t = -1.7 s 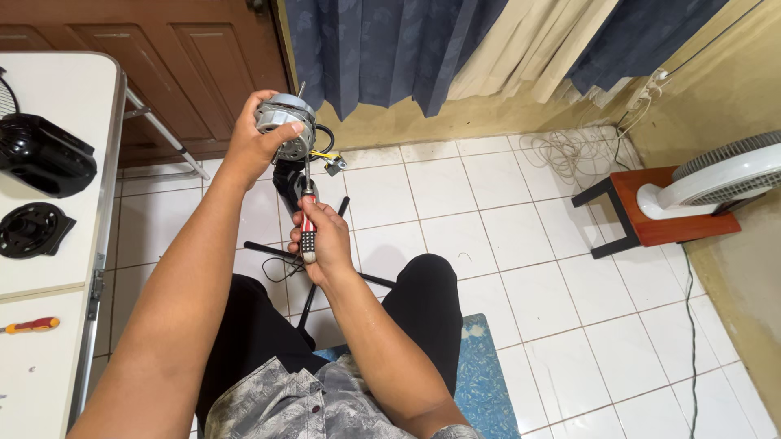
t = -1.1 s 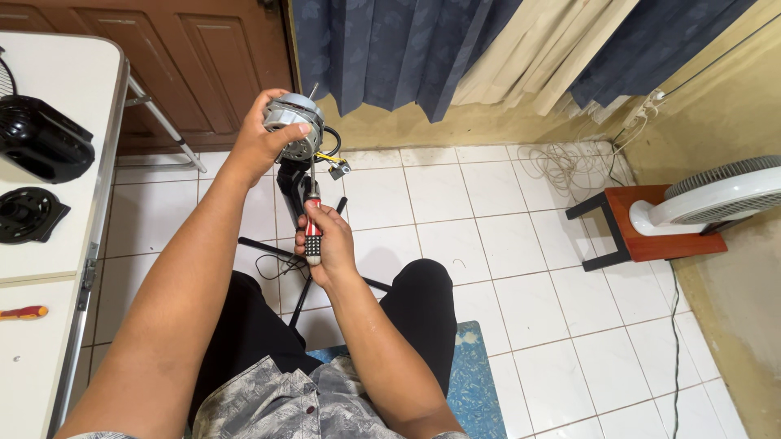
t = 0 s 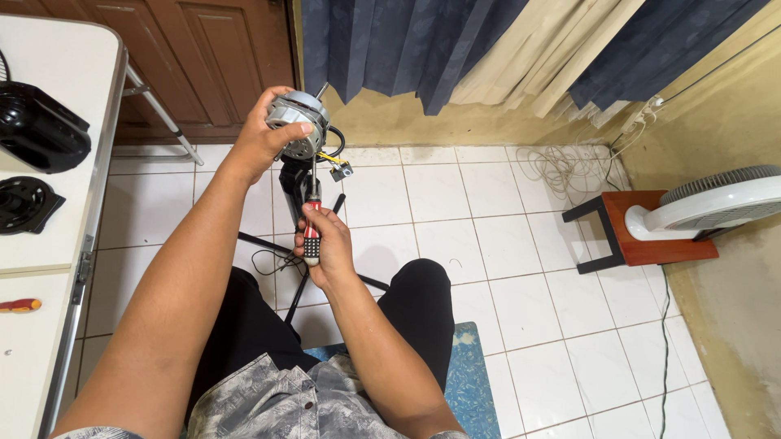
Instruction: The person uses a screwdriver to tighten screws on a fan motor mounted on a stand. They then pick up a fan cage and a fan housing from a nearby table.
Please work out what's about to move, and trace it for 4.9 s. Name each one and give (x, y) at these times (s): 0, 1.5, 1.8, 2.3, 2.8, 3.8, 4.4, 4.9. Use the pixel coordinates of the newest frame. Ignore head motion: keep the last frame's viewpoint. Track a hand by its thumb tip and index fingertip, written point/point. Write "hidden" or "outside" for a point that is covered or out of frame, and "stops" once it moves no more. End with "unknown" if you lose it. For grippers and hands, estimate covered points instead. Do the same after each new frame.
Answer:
red, white and black handled screwdriver: (312, 212) (327, 213) (335, 212) (320, 212) (325, 207) (316, 216) (314, 215) (305, 214)
left hand: (307, 129)/(296, 95) (305, 132)/(294, 96) (302, 129)/(291, 93) (302, 125)/(289, 92) (290, 124)/(291, 97) (288, 133)/(287, 106) (290, 135)/(288, 107) (295, 135)/(287, 107)
right hand: (307, 206)/(310, 213) (318, 213)/(322, 221) (328, 214)/(331, 221) (315, 219)/(315, 219) (319, 216)/(318, 215) (311, 224)/(312, 219) (308, 222)/(309, 220) (298, 217)/(301, 216)

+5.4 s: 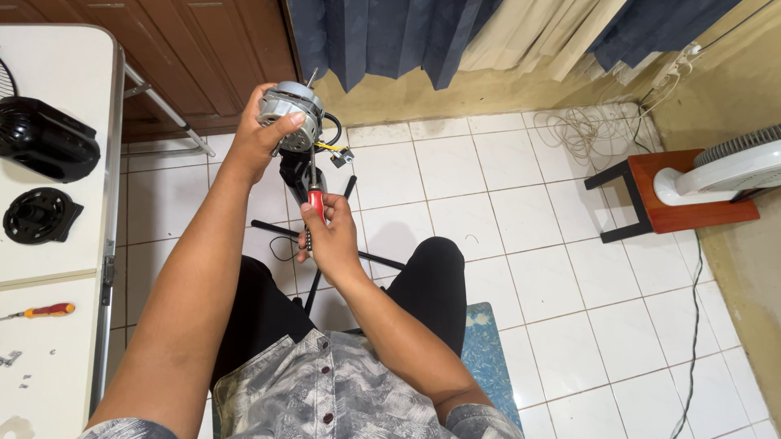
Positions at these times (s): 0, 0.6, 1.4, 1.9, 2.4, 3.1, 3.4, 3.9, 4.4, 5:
right hand: (304, 203)/(313, 200) (312, 203)/(327, 195) (317, 199)/(325, 204) (314, 204)/(327, 203) (330, 192)/(314, 205) (314, 199)/(319, 201) (321, 195)/(315, 206) (325, 192)/(308, 204) (324, 193)/(310, 204) (318, 196)/(308, 207)

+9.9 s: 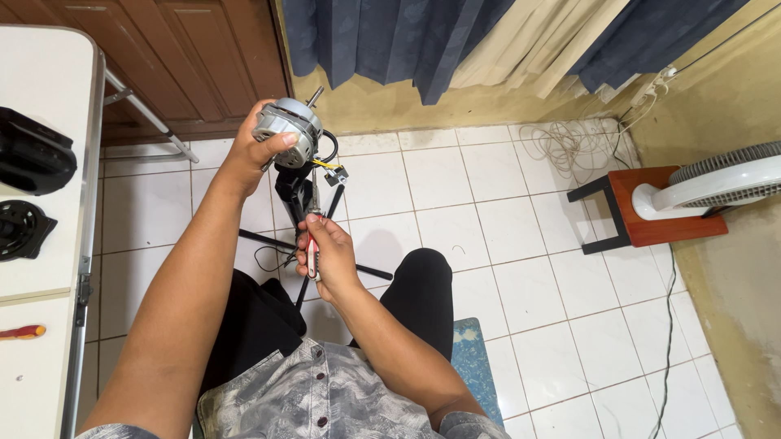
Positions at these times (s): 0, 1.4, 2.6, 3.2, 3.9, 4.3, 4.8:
red, white and black handled screwdriver: (314, 219) (339, 215) (357, 193) (362, 180) (360, 205) (350, 209) (316, 211)
silver fan motor on a black stand: (288, 132) (287, 132) (282, 139) (281, 139) (282, 133) (273, 129) (271, 130)
left hand: (290, 139)/(289, 106) (283, 138)/(286, 105) (284, 148)/(279, 115) (278, 147)/(277, 113) (293, 136)/(275, 105) (270, 132)/(273, 99) (258, 129)/(271, 98)
right hand: (312, 215)/(303, 228) (343, 212)/(334, 210) (327, 195)/(338, 187) (332, 178)/(342, 171) (347, 210)/(355, 190) (345, 226)/(345, 185) (309, 225)/(309, 191)

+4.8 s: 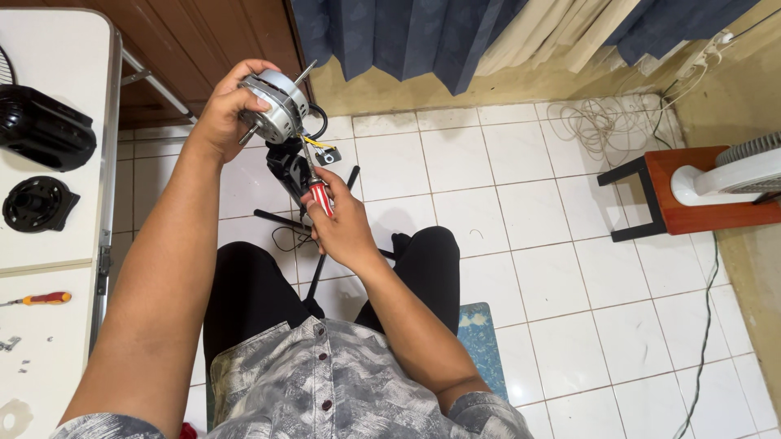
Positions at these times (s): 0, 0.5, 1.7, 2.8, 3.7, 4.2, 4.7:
left hand: (258, 104)/(273, 71) (275, 93)/(274, 66) (279, 95)/(273, 67) (277, 93)/(273, 67) (281, 96)/(274, 69) stops
right hand: (311, 204)/(313, 169) (311, 206)/(317, 176) (306, 194)/(313, 164) (302, 193)/(311, 165) (307, 186)/(305, 172) (314, 181)/(323, 175) (316, 193)/(332, 184)

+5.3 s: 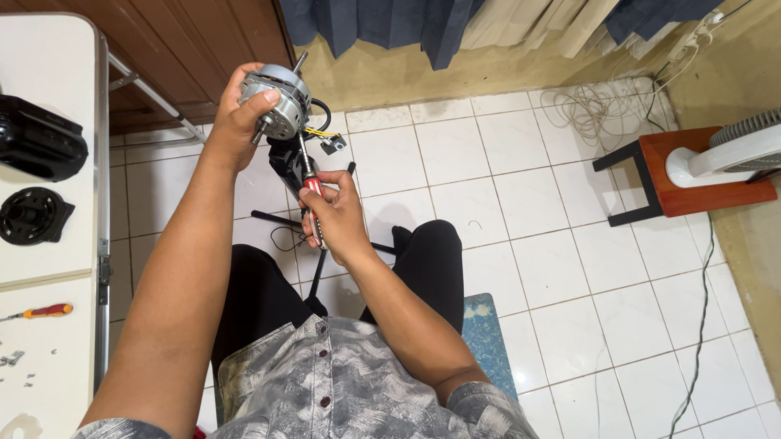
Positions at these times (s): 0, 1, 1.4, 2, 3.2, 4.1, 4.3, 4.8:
red, white and black handled screwdriver: (311, 185) (307, 186) (303, 191) (293, 188) (311, 144) (321, 143) (320, 144) (317, 153)
left hand: (272, 95)/(267, 70) (274, 94)/(270, 69) (272, 95)/(270, 68) (260, 90)/(263, 59) (250, 143)/(251, 138) (272, 145)/(274, 142) stops
right hand: (303, 190)/(316, 178) (297, 187)/(314, 179) (304, 177)/(303, 174) (299, 172)/(283, 176) (282, 138)/(289, 130) (290, 132)/(294, 137) (286, 136)/(291, 138) (286, 146)/(286, 148)

